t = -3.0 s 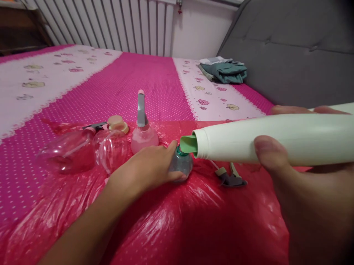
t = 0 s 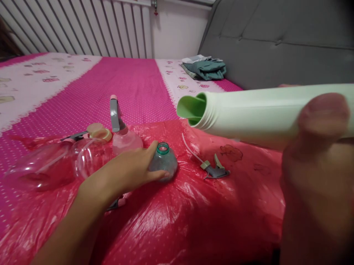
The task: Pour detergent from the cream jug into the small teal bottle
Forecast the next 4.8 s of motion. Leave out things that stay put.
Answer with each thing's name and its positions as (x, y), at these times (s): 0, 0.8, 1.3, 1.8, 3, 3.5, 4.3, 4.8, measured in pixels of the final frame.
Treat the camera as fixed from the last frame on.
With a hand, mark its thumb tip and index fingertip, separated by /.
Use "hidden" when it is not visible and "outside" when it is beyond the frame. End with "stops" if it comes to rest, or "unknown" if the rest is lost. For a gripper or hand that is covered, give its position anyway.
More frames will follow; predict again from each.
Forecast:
cream detergent jug with green spout: hidden hidden (272, 125) (273, 124) (271, 123) (270, 123) (265, 126) (262, 129)
left hand: (165, 171)/(157, 157) (166, 172)/(159, 158) (167, 171)/(161, 154) (166, 172)/(160, 157) (167, 171)/(162, 154) (167, 171)/(162, 151) (166, 173)/(163, 154) (166, 173)/(164, 154)

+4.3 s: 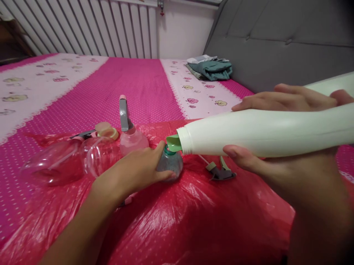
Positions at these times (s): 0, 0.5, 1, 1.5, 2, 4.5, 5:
right hand: (226, 150)/(237, 113) (223, 158)/(238, 112) (226, 158)/(238, 113) (226, 162)/(235, 112) (225, 162)/(234, 110) unknown

